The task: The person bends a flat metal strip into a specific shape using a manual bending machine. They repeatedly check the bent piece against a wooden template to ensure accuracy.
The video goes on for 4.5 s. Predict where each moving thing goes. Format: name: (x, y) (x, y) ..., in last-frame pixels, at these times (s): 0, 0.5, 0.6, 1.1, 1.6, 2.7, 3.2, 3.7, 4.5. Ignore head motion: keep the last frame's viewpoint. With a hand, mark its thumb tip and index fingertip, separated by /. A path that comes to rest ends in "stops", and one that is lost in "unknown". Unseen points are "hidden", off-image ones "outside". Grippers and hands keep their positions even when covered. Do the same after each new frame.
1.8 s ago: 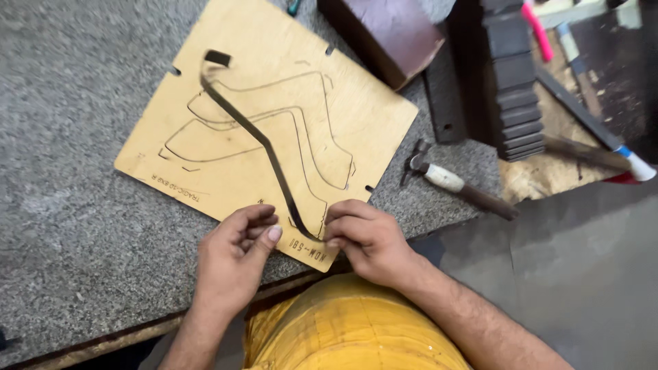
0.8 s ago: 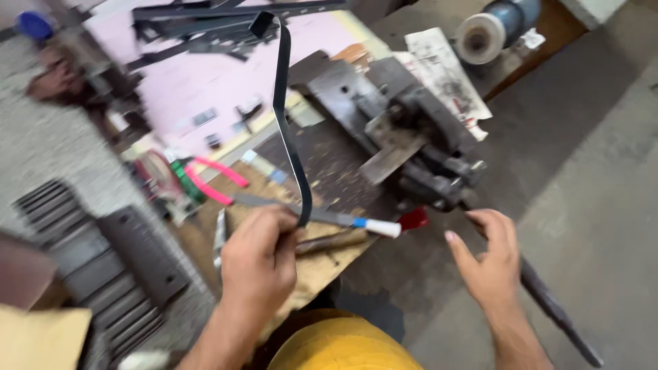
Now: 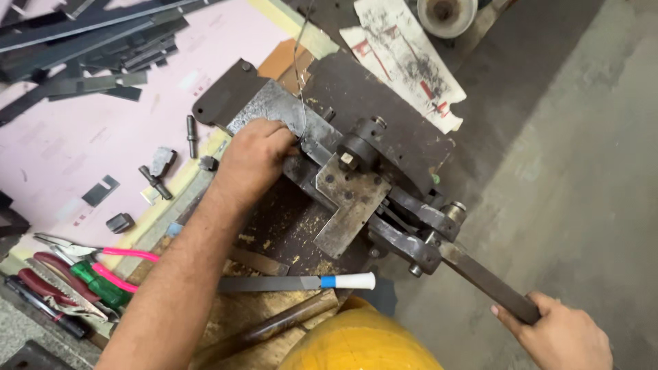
bent metal strip: (300, 87) (304, 74) (315, 77) (311, 72) (306, 87) outside outside outside outside
left hand: (293, 147)/(289, 141) (292, 143)/(292, 140) (289, 144)/(292, 140) (293, 146)/(296, 138) (293, 145)/(295, 137) outside outside outside outside
right hand: (491, 308)/(525, 314) (505, 301)/(518, 305) (508, 303)/(520, 305) (503, 303)/(515, 303) (500, 301)/(509, 300) outside outside outside outside

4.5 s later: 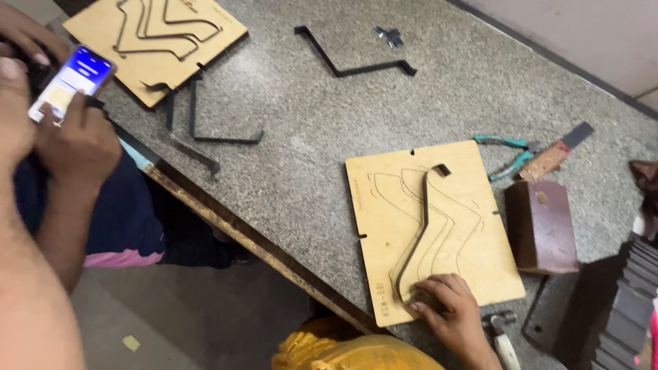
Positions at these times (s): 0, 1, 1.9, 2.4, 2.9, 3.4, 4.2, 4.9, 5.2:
left hand: (31, 71)/(33, 72) (42, 41)/(58, 47) (53, 72)/(58, 78) (379, 252)/(387, 230) (391, 274)/(414, 265) (390, 272)/(385, 267) (388, 267)/(386, 268) (391, 269)/(390, 270) (391, 264)/(404, 263)
right hand: (415, 306)/(419, 285) (413, 300)/(421, 281) (412, 297)/(419, 278) (413, 297)/(419, 277) (416, 299)/(429, 274) (415, 295)/(427, 271) (415, 293)/(426, 270) (410, 290)/(408, 275) (416, 290)/(409, 277)

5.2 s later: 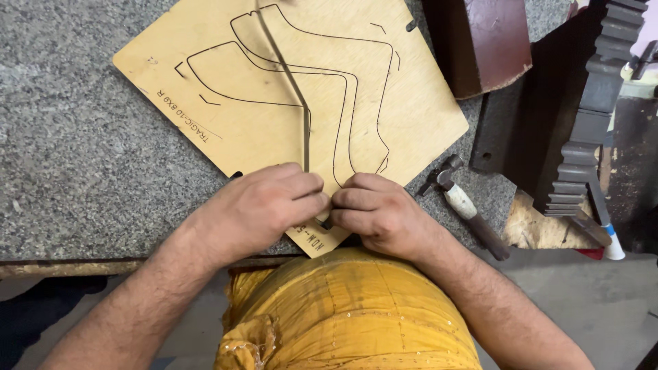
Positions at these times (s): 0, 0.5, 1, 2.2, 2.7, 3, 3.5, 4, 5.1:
bent metal strip: (306, 109) (307, 111) (311, 115) (352, 148) outside outside (644, 136) (653, 134) (652, 136)
bending machine lever handle: hidden hidden hidden hidden outside (608, 321) (606, 335) (605, 330) (599, 330)
left hand: (302, 216)/(318, 204) (286, 200)/(285, 181) (292, 190)/(293, 171) (374, 196)/(376, 199) outside outside (640, 138)/(644, 136) (643, 134)/(650, 135) (632, 135)/(649, 135)
right hand: (349, 222)/(333, 217) (347, 224)/(332, 219) (350, 230)/(329, 224) (471, 251)/(467, 245) (656, 284)/outside (586, 292)/(589, 303) (594, 311)/(592, 319) (595, 313)/(590, 314) (585, 312)/(582, 308)

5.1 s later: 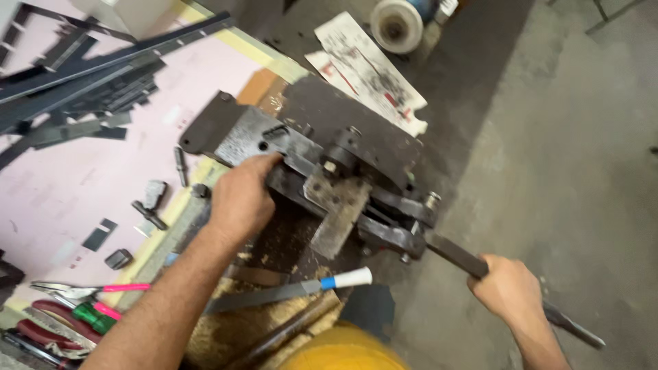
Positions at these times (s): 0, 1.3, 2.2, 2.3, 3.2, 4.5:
bent metal strip: (280, 159) outside outside outside outside outside
left hand: (259, 192)/(279, 160) outside outside outside outside outside
right hand: (475, 282)/(476, 271) outside outside outside outside outside

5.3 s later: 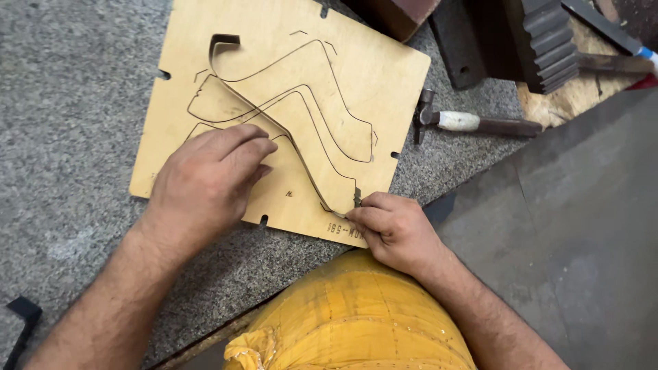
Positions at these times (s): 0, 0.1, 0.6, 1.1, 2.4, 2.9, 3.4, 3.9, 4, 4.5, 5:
bent metal strip: (288, 134) (287, 134) (279, 131) (280, 135) (302, 135) outside outside outside outside outside outside
left hand: (265, 170)/(268, 145) (262, 160)/(264, 134) (258, 125)/(276, 112) (270, 124)/(279, 121) (320, 176)/(310, 157) outside outside outside outside outside outside
right hand: (357, 225)/(348, 215) (356, 225)/(347, 216) (350, 225)/(345, 216) (349, 225)/(343, 218) (420, 275)/(415, 240) outside (656, 162)/outside (654, 177)/outside outside outside outside

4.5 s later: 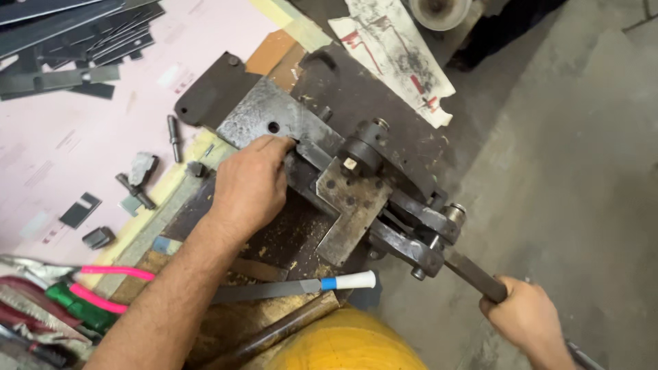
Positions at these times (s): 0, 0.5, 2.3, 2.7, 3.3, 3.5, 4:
bent metal strip: (297, 139) (296, 140) hidden outside outside outside outside
bending machine lever handle: (511, 303) (503, 299) (454, 309) (488, 326) hidden hidden hidden
right hand: (492, 307)/(498, 302) (482, 301)/(487, 290) (423, 295)/(427, 289) (444, 304)/(477, 282) outside outside outside

